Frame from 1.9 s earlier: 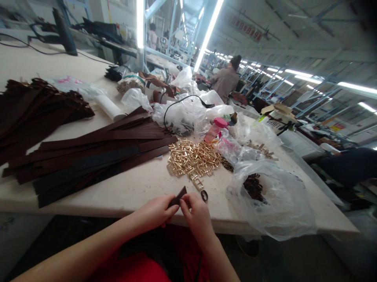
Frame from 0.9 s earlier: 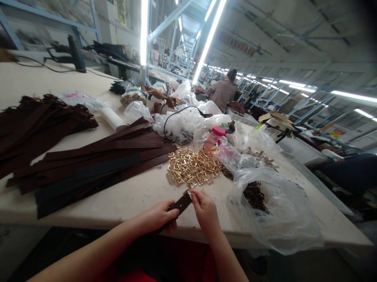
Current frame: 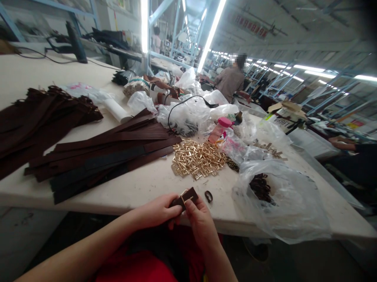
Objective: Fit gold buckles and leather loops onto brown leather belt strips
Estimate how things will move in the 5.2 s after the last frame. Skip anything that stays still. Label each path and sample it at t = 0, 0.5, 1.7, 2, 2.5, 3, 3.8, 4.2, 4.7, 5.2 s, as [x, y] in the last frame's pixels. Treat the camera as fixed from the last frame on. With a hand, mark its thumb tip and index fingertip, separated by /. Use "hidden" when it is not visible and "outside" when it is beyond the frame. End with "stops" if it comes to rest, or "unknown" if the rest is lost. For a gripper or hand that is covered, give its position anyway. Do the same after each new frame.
brown leather belt strip: [178, 203] [184, 201] [183, 203] [180, 197] [176, 201] [174, 210] [172, 221] [172, 224] [172, 223] [172, 228]
gold buckle: [184, 201] [178, 205] [180, 202] [177, 199] [174, 200] [177, 210] [185, 217] [188, 217] [190, 216] [186, 213]
dark leather loop: [209, 197] [209, 197] [209, 191] [205, 188] [186, 198] [183, 207] [178, 217] [180, 223] [182, 217] [181, 215]
left hand: [183, 210]/[182, 213] [182, 209]/[181, 213] [187, 205]/[185, 206] [186, 197]/[181, 201] [183, 203]/[179, 208] [170, 211]/[183, 194] [177, 216]/[181, 200] [173, 232]/[174, 229] [166, 229]/[173, 226] [179, 224]/[181, 226]
right hand: [188, 200]/[186, 196] [185, 204]/[181, 204] [206, 198]/[205, 196] [204, 193]/[204, 196] [188, 200]/[187, 195] [183, 205]/[182, 201] [180, 217]/[172, 220] [183, 221]/[180, 221] [181, 218]/[186, 219] [181, 217]/[185, 213]

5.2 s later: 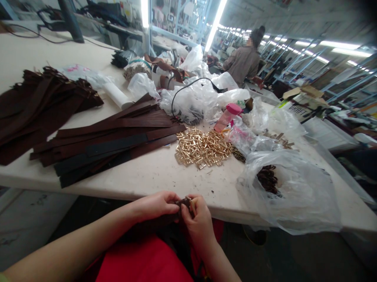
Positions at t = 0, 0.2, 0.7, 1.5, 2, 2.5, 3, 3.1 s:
brown leather belt strip: [174, 215] [174, 216] [178, 208] [159, 180] stops
gold buckle: [188, 202] [195, 204] [202, 196] [211, 184] [215, 185] [215, 185] hidden hidden
dark leather loop: [184, 204] [187, 204] [195, 196] [204, 185] [209, 183] [209, 183] hidden hidden
brown leather belt strip: hidden hidden hidden hidden [134, 147] [136, 141] [160, 216] [161, 216]
left hand: [181, 214]/[183, 215] [180, 217]/[184, 218] [180, 220]/[185, 209] [154, 177]/[154, 179] [154, 146]/[155, 141] [147, 141]/[150, 140] [175, 213]/[177, 210] [176, 210]/[181, 209]
right hand: [184, 206]/[188, 202] [185, 207]/[189, 194] [186, 210]/[181, 204] [209, 181]/[208, 178] [217, 179]/[219, 174] [225, 182]/[227, 176] [205, 182]/[200, 178] [205, 182]/[200, 177]

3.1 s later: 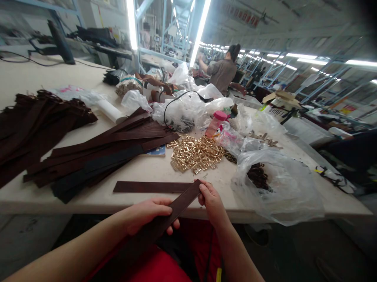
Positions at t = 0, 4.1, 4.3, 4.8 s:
brown leather belt strip: [162, 221] hidden hidden [244, 186]
clear plastic bag of leather loops: [274, 186] hidden hidden [268, 170]

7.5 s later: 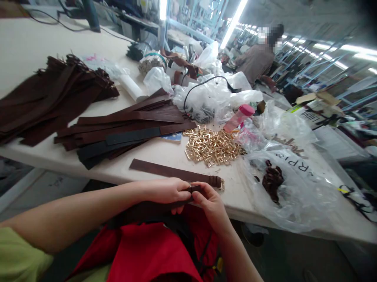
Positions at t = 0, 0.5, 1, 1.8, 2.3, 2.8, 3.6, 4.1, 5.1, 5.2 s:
brown leather belt strip: [162, 208] [186, 193] [180, 184] [180, 177] [179, 176] [186, 180] [185, 194] [185, 196] [190, 192] [191, 192]
dark leather loop: [192, 190] [184, 190] hidden hidden hidden hidden hidden hidden hidden hidden
gold buckle: hidden hidden [209, 158] [196, 182] [191, 182] [192, 190] [204, 186] [196, 188] [189, 194] [189, 194]
left hand: [189, 199]/[186, 204] [191, 201]/[192, 192] [193, 176]/[189, 179] [194, 183]/[194, 180] [193, 183]/[189, 177] [193, 190]/[192, 186] [187, 201]/[187, 201] [189, 205]/[189, 203] [196, 200]/[193, 205] [195, 199]/[190, 205]
right hand: [195, 193]/[193, 186] [184, 194]/[181, 191] [209, 161]/[210, 160] [198, 177]/[193, 176] [193, 182]/[190, 177] [193, 188]/[191, 183] [206, 186]/[201, 180] [198, 190]/[198, 189] [201, 192]/[195, 194] [196, 195]/[193, 192]

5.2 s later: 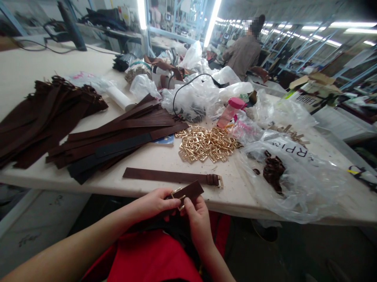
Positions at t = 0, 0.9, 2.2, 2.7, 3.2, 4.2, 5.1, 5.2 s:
brown leather belt strip: [181, 196] [180, 200] [182, 188] [189, 189] [189, 193] [178, 193] [173, 201] [174, 203]
gold buckle: [179, 198] [173, 199] [178, 189] [183, 188] [187, 197] [182, 194] [181, 206] [183, 202]
dark leather loop: hidden hidden [267, 163] [250, 169] [204, 190] [186, 193] [179, 207] [179, 207]
left hand: [183, 203]/[181, 209] [181, 210]/[175, 213] [187, 190]/[180, 193] [194, 191]/[188, 191] [193, 199]/[188, 198] [178, 193]/[185, 181] [176, 204]/[182, 190] [176, 205]/[183, 191]
right hand: [186, 198]/[185, 195] [181, 201]/[180, 198] [264, 167]/[261, 164] [253, 167]/[249, 171] [207, 186]/[202, 189] [202, 182]/[189, 189] [184, 202]/[177, 203] [183, 204]/[179, 206]

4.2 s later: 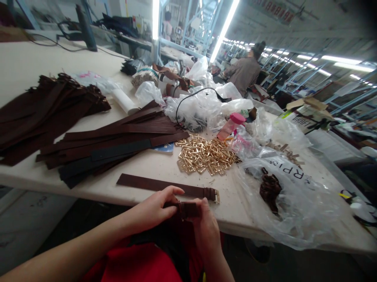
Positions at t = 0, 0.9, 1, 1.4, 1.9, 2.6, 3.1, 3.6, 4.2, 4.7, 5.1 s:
brown leather belt strip: [176, 209] [170, 219] [170, 221] [173, 221] [175, 223] [171, 227] [164, 236] [167, 239] [164, 248] [175, 243] [170, 189]
dark leather loop: hidden hidden hidden hidden [182, 219] [178, 227] [176, 233] [175, 238] [171, 240] [178, 238] [213, 195]
gold buckle: [180, 211] [178, 224] [180, 220] [191, 216] [192, 212] [190, 223] [188, 223] [189, 230] [179, 237] [206, 212] [223, 196]
dark leather loop: [184, 210] [176, 226] [176, 226] [181, 220] [186, 217] [183, 225] hidden hidden hidden hidden [218, 195]
left hand: [175, 209]/[184, 196] [173, 222]/[181, 207] [173, 224]/[181, 208] [179, 228]/[176, 232] [181, 230]/[182, 227] [173, 236]/[174, 235] [173, 222]/[176, 229] [165, 246]/[169, 244] [167, 253]/[170, 256] [172, 247]/[177, 245] [171, 183]/[169, 184]
right hand: [202, 200]/[188, 206] [182, 221]/[173, 220] [181, 224]/[175, 224] [186, 219]/[189, 224] [192, 215]/[191, 218] [176, 237]/[185, 210] [180, 228]/[183, 224] [182, 234]/[184, 231] [174, 243]/[176, 239] [182, 240]/[182, 235] [224, 187]/[220, 186]

